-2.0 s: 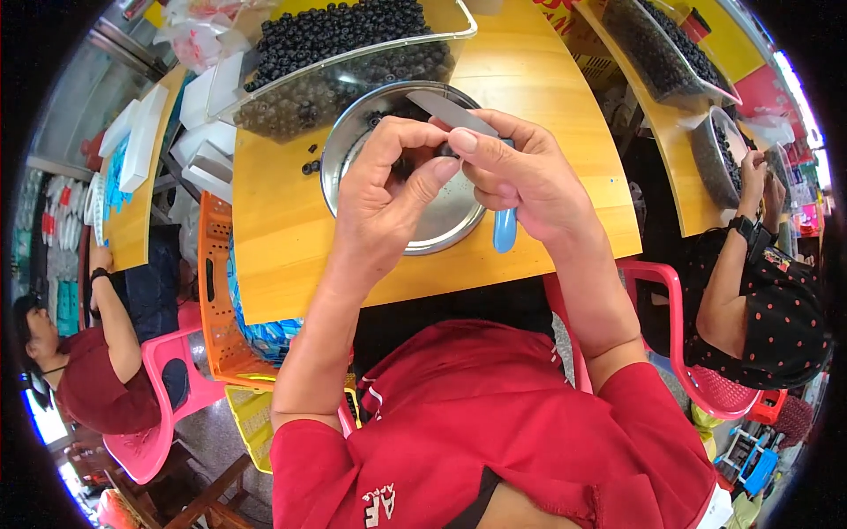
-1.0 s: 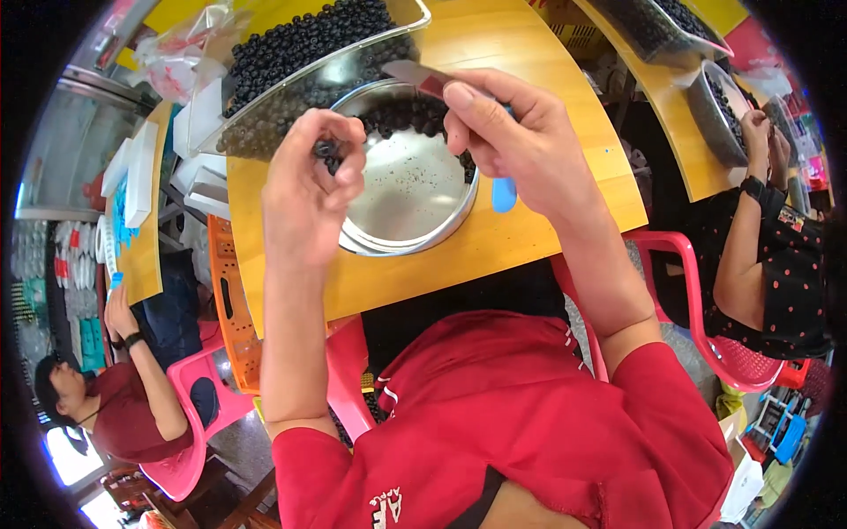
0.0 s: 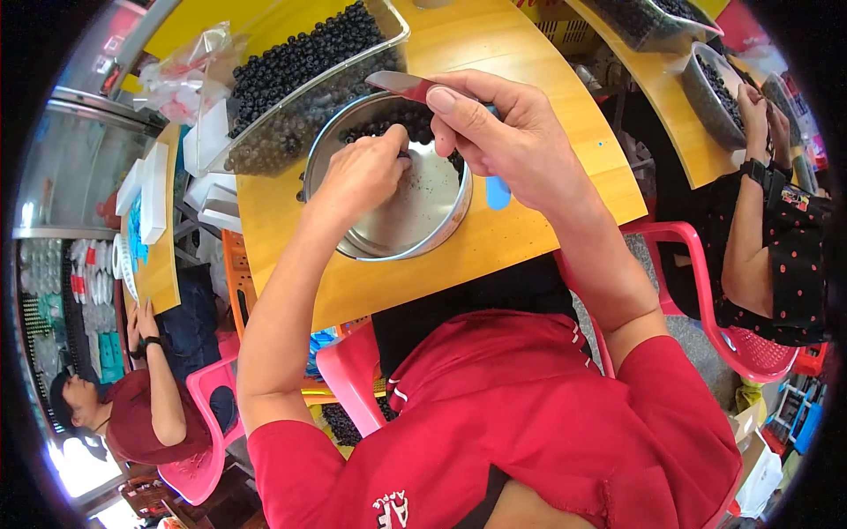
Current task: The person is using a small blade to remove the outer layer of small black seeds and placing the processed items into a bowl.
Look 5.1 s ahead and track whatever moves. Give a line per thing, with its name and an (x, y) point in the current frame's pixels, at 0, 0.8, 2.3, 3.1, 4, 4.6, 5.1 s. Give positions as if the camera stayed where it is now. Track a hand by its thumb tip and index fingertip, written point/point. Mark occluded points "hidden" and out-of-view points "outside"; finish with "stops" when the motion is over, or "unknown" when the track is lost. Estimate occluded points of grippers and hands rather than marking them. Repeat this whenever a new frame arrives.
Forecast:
small knife with blue handle: (459, 101) (442, 128) (474, 93) (452, 116) (438, 139) (434, 142) (430, 142)
handful of small black seeds: (402, 159) (363, 161) hidden (381, 158) (364, 167) (373, 159) (378, 177)
left hand: (403, 161)/(394, 151) (405, 158)/(399, 142) (381, 147)/(376, 127) (416, 145)/(410, 125) (380, 162)/(386, 147) (366, 168)/(374, 145) (365, 162)/(372, 139)
right hand: (441, 95)/(413, 93) (403, 139)/(395, 115) (455, 89)/(430, 86) (411, 128)/(408, 103) (419, 134)/(389, 120) (412, 136)/(392, 149) (411, 131)/(387, 148)

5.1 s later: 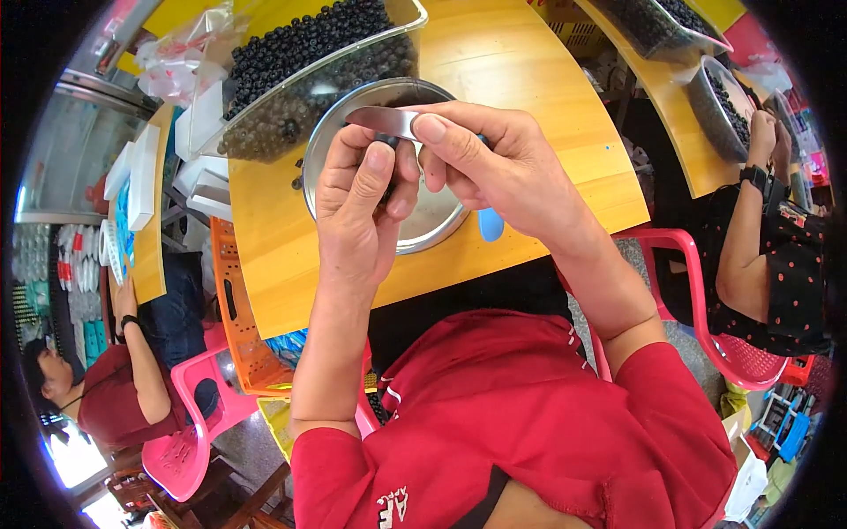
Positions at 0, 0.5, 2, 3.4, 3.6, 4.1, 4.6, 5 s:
small knife with blue handle: (447, 132) (454, 120) (455, 134) (497, 86) (500, 92) (501, 99) (485, 106) (474, 112)
handful of small black seeds: (388, 165) (386, 147) (385, 144) hidden hidden hidden hidden (362, 155)
left hand: (375, 149)/(383, 124) (377, 159)/(381, 131) (381, 151)/(379, 125) (368, 143)/(360, 133) (380, 139)/(372, 128) (374, 138)/(371, 129) (376, 215)/(372, 196) (407, 157)/(396, 143)
right hand: (430, 118)/(399, 136) (429, 117)/(400, 125) (428, 126)/(388, 111) (485, 70)/(443, 68) (481, 77)/(443, 76) (477, 84)/(436, 83) unknown

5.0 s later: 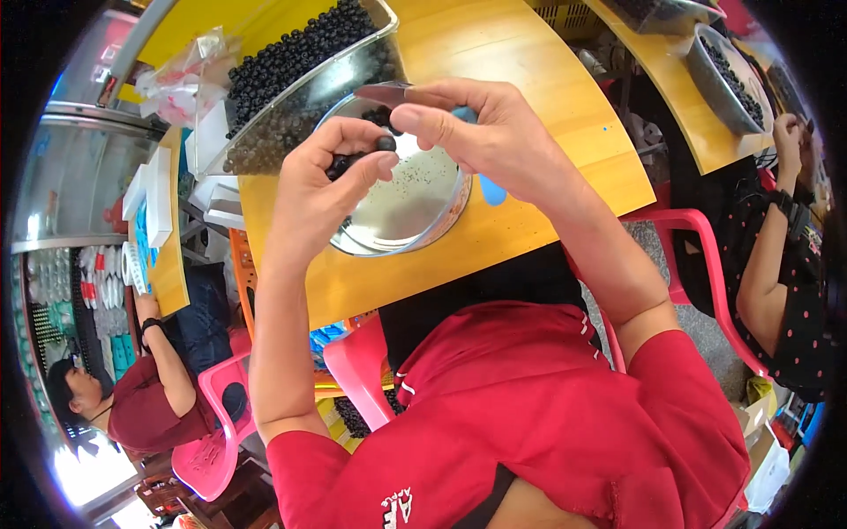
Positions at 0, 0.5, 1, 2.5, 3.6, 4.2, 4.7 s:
small knife with blue handle: (445, 107) (432, 119) (429, 119) (409, 141) (432, 114) (418, 117) (437, 111)
handful of small black seeds: (348, 161) (357, 176) (358, 179) (368, 167) hidden hidden hidden
handful of small black seeds: hidden hidden hidden hidden (330, 233) (356, 191) (376, 159)
left hand: (390, 159)/(380, 146) (398, 166)/(387, 139) (396, 167)/(389, 141) (367, 179)/(366, 151) (269, 376)/(269, 373) (343, 207)/(334, 203) (382, 179)/(382, 159)
right hand: (403, 111)/(393, 106) (398, 124)/(378, 123) (398, 123)/(377, 122) (403, 146)/(369, 141) (421, 108)/(388, 105) (406, 124)/(374, 123) (408, 115)/(388, 109)

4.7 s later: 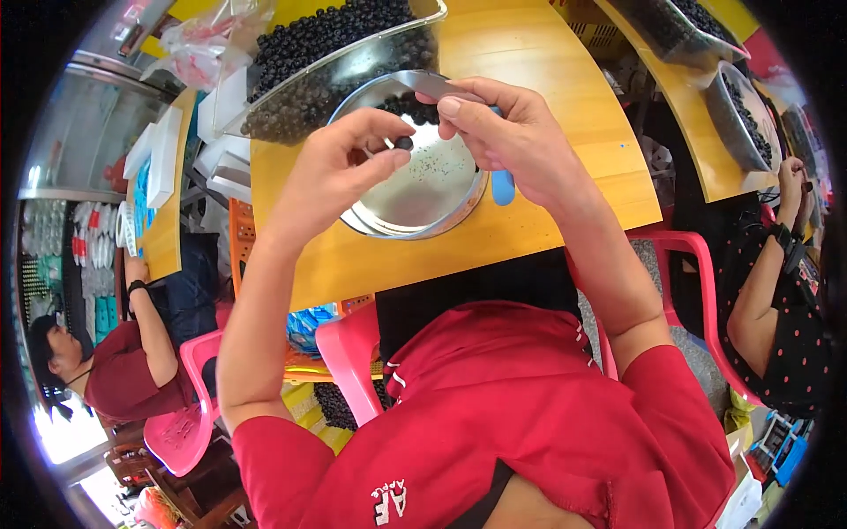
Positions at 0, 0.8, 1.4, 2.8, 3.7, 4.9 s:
small knife with blue handle: (476, 104) (462, 118) (449, 127) (488, 85) (494, 85) (473, 109)
handful of small black seeds: (404, 143) (412, 136) (397, 131) hidden (425, 148) (418, 127)
left hand: (409, 162)/(412, 143) (403, 149)/(413, 119) (386, 140)/(392, 116) (377, 127)/(370, 120) (426, 144)/(415, 135) (409, 129)/(413, 110)
right hand: (450, 102)/(428, 95) (427, 122)/(410, 112) (432, 120)/(398, 107) (477, 76)/(440, 80) (481, 75)/(444, 79) (439, 121)/(426, 104)

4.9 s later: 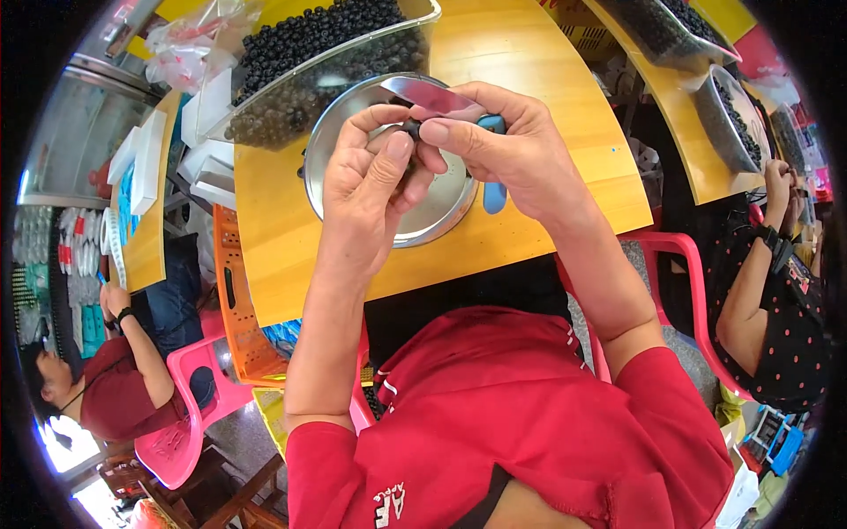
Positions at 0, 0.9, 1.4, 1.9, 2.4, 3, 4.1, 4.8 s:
small knife with blue handle: (471, 114) (463, 118) (504, 102) (507, 109) (512, 107) (517, 105) (468, 113) (469, 102)
handful of small black seeds: (412, 131) (405, 143) (330, 160) (365, 138) (387, 125) hidden (411, 143) (416, 125)
left hand: (404, 134)/(408, 113) (396, 153)/(410, 130) (308, 116)/(343, 117) (374, 130)/(370, 120) (377, 132)/(366, 122) (402, 132)/(391, 109) (410, 146)/(400, 131) (412, 134)/(406, 118)
right hand: (435, 126)/(422, 108) (423, 130)/(412, 115) (483, 101)/(459, 100) (484, 104)/(459, 104) unknown

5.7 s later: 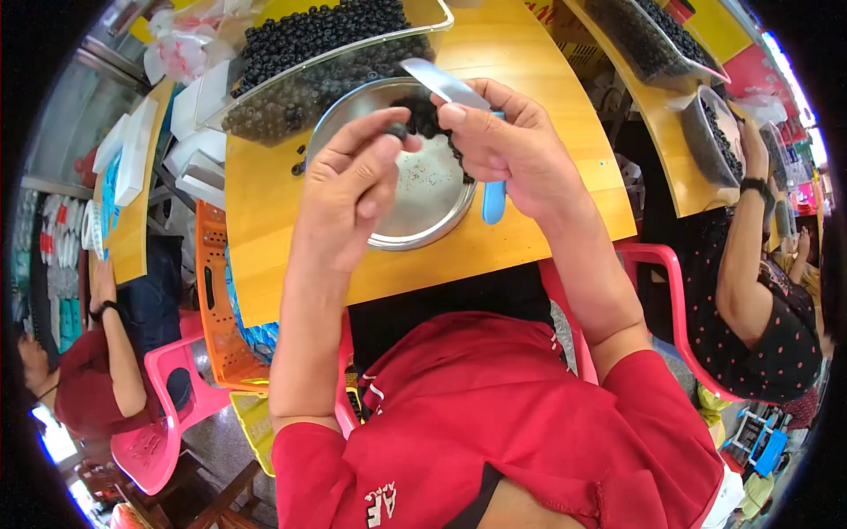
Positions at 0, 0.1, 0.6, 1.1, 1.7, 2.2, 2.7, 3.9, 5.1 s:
small knife with blue handle: (482, 107) (497, 99) (499, 103) (482, 114) (466, 120) (463, 109) (489, 96) (535, 71) (512, 84)
handful of small black seeds: (396, 132) (343, 177) (360, 164) (378, 152) (372, 171) (381, 164) (255, 272) hidden hidden
left hand: (390, 141)/(401, 117) (363, 117)/(381, 114) (405, 129)/(392, 119) (425, 146)/(415, 128) (419, 158)/(409, 134) (432, 148)/(413, 123) (251, 281)/(251, 257) (388, 157)/(404, 135) (412, 149)/(413, 131)
right hand: (458, 115)/(441, 102) (478, 100)/(462, 92) (481, 105)/(465, 96) (446, 112)/(439, 108) (440, 122)/(425, 121) (431, 106)/(420, 104) (482, 78)/(453, 86) (535, 57)/(498, 54) (493, 73)/(466, 80)

